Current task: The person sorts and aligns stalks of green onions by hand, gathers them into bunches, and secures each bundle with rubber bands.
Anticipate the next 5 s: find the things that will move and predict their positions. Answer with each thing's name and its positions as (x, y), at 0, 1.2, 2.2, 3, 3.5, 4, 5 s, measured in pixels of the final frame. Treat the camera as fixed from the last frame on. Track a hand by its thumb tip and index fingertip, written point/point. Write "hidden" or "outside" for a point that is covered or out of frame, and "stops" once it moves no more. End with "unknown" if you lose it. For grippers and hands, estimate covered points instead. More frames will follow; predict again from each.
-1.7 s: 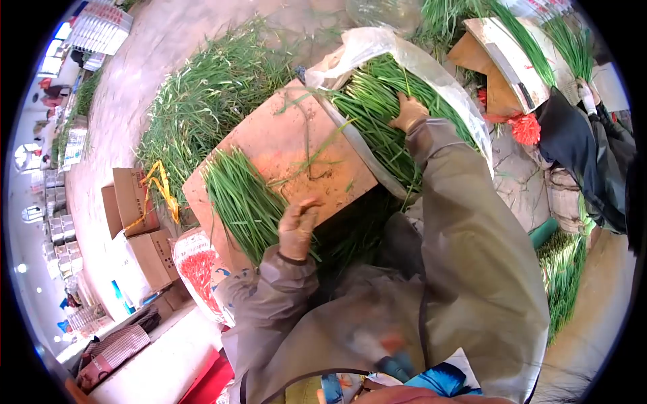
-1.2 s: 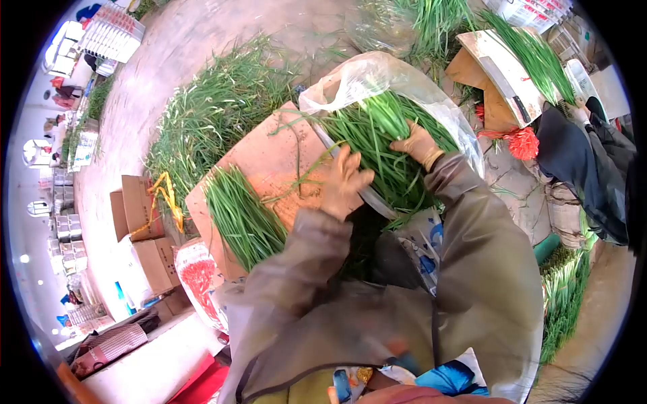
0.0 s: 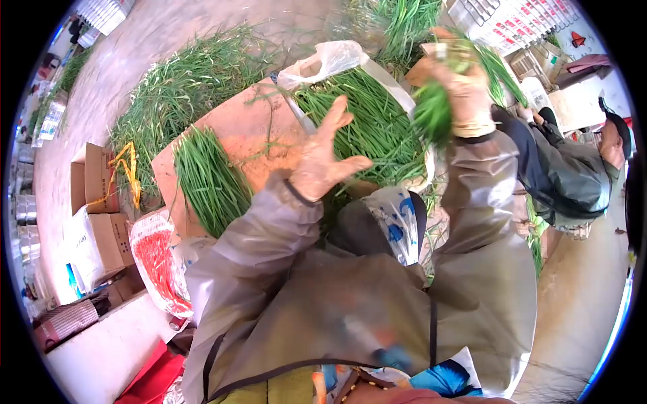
handful of green onions: (441, 96) (267, 167) (233, 334) (225, 324) (225, 333) (233, 337) (262, 332)
left hand: (368, 163)/(341, 100) (291, 142)/(303, 136) (249, 338)/(249, 324) (237, 326)/(210, 300) (224, 321)/(199, 307) (231, 328)/(205, 311) (263, 348)/(263, 320)
right hand: (426, 61)/(436, 36) (327, 177)/(320, 150) (282, 247)/(283, 204) (334, 193)/(339, 179) (323, 206)/(325, 198) (336, 188)/(341, 182) (284, 251)/(290, 231)

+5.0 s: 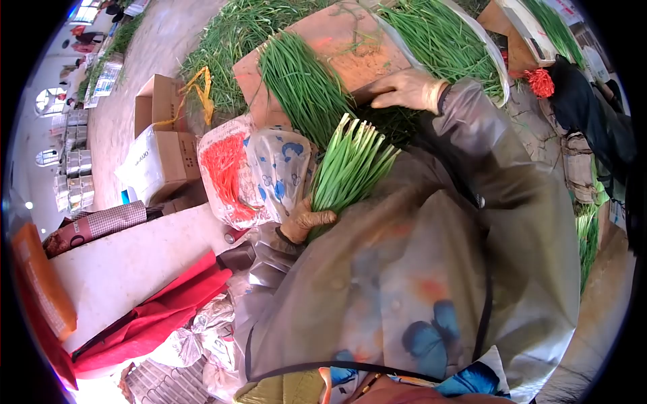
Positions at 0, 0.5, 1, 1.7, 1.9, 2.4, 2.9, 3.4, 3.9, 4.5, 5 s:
handful of green onions: (346, 172) (350, 162) (307, 149) (310, 158) (310, 157) (312, 147) (329, 154) (336, 155) (358, 153) (399, 139) (419, 156)
left hand: (336, 215)/(341, 187) (319, 191)/(325, 176) (306, 200)/(325, 187) (302, 198)/(322, 186) (310, 209)/(327, 193) (327, 202)/(327, 175) (309, 177)/(325, 163) (324, 180)/(317, 162) (342, 180)/(324, 145) (348, 194)/(362, 170) (384, 211)/(405, 185)
right hand: (376, 104)/(382, 94) (369, 88)/(365, 83) (346, 110)/(339, 104) (339, 116)/(334, 114) (351, 102)/(340, 96) (367, 127)/(353, 110) (348, 111)/(336, 96) (329, 106)/(322, 100) (354, 100)/(343, 93) (367, 77)/(361, 75) (397, 102)/(366, 92)

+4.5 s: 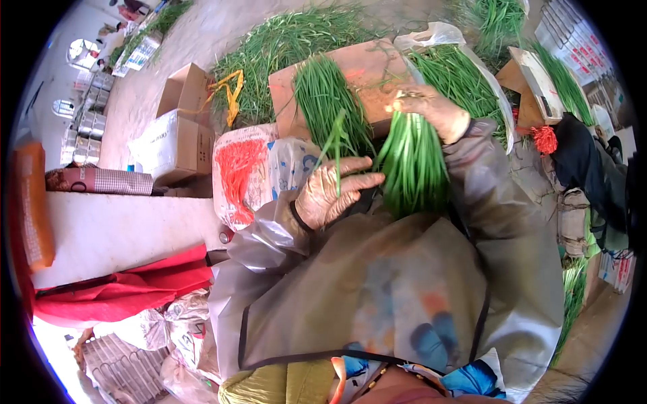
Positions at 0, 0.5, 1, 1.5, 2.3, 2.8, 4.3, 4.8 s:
handful of green onions: (412, 160) (427, 178) (423, 163) (379, 164) (305, 99) (286, 91) (290, 143) (280, 141)
left hand: (363, 196)/(378, 178) (395, 209)/(414, 193) (382, 199)/(399, 181) (382, 96)/(361, 52) (204, 114)/(209, 109) (193, 116)/(198, 109) (181, 156)/(185, 148) (185, 146)/(192, 139)
right hand: (396, 104)/(391, 102) (416, 129)/(391, 118) (410, 101)/(401, 102) (355, 91)/(347, 92) (454, 87)/(446, 85) (376, 129)/(370, 127) (403, 138)/(402, 129) (345, 142)/(349, 130)

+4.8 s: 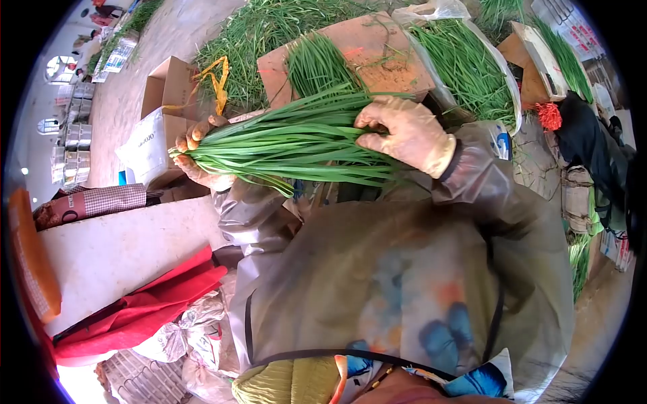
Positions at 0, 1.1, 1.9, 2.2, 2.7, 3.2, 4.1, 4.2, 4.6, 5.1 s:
stacked bunch of green onions: (321, 71) (321, 71) (321, 71) (321, 71) (321, 71) (321, 71) (312, 91) (315, 89) (326, 89) (319, 68)
handful of green onions: (288, 143) (321, 192) (346, 186) (327, 192) (285, 155) (336, 102) (333, 74) (328, 78) hidden hidden
left hand: (175, 161)/(181, 151) (247, 169)/(262, 160) (318, 140)/(330, 117) (260, 164)/(265, 129) (168, 178)/(161, 172) (430, 180)/(430, 179) (290, 67)/(280, 63) (295, 73)/(281, 63) (283, 83)/(284, 78) (318, 62)/(297, 59)
right hand: (364, 137)/(368, 124) (419, 107)/(373, 87) (360, 145)/(356, 125) (437, 109)/(432, 94) (458, 89)/(451, 81) (429, 102)/(426, 98) (319, 62)/(324, 59) (308, 61)/(322, 51) (319, 58)/(335, 44) (323, 78)/(327, 64)

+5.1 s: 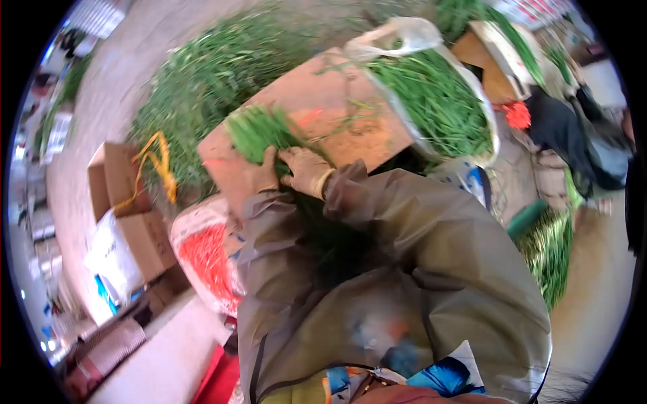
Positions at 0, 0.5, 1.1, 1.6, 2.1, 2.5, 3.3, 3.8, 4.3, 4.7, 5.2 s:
stacked bunch of green onions: (275, 151) (296, 167) (287, 167) stops
handful of green onions: hidden (424, 94) (409, 95) (417, 104) (456, 93) (527, 97) (431, 103) (423, 130) (423, 224) (353, 299) (383, 301)
left hand: (273, 149)/(245, 145) (293, 158)/(255, 152) (320, 142)/(289, 131) (410, 100)/(388, 94) (414, 107)/(395, 89) (518, 132)/(485, 69) (423, 97)/(462, 82) (421, 113)/(431, 107) (404, 276)/(402, 256) (375, 345)/(370, 319) (370, 344)/(375, 327)
right hand: (287, 173)/(285, 149) (419, 95)/(427, 87) (418, 115)/(418, 99) (432, 124)/(430, 103) (454, 68)/(457, 49) (544, 76)/(528, 39) (480, 103)/(453, 71) (475, 151)/(468, 131) (472, 155)/(448, 138) (471, 166)/(464, 151) (424, 235)/(425, 230)

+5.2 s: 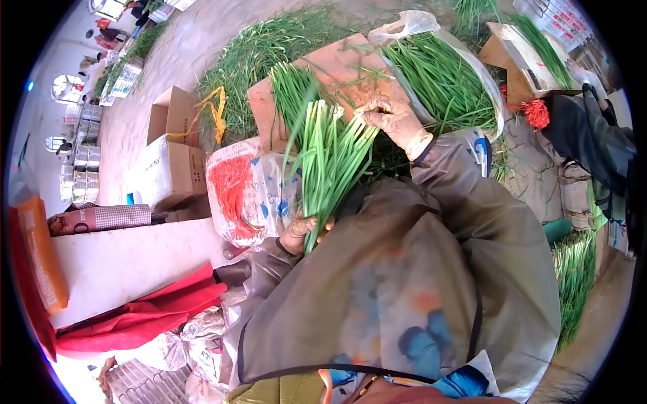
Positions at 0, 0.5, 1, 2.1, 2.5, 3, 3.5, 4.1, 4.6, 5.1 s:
handful of green onions: (329, 170) (337, 165) (316, 166) (340, 180) (338, 179) (308, 173) (341, 157) (383, 125) (380, 141) (401, 138)
left hand: (313, 222)/(326, 217) (332, 223)/(335, 207) (311, 230)/(320, 215) (307, 218)/(328, 217) (307, 216)/(328, 217) (288, 224)/(316, 224) (343, 212)/(340, 183) (344, 181)/(329, 148) (342, 111)/(336, 87) (357, 130)/(354, 128)
right hand: (366, 115)/(367, 111) (351, 126)/(351, 123) (441, 90)/(446, 85) (336, 129)/(341, 129) (340, 147)/(338, 141) (450, 59)/(453, 56) (364, 113)/(337, 98) (415, 52)/(406, 33) (395, 66)/(375, 56) (407, 70)/(398, 56)

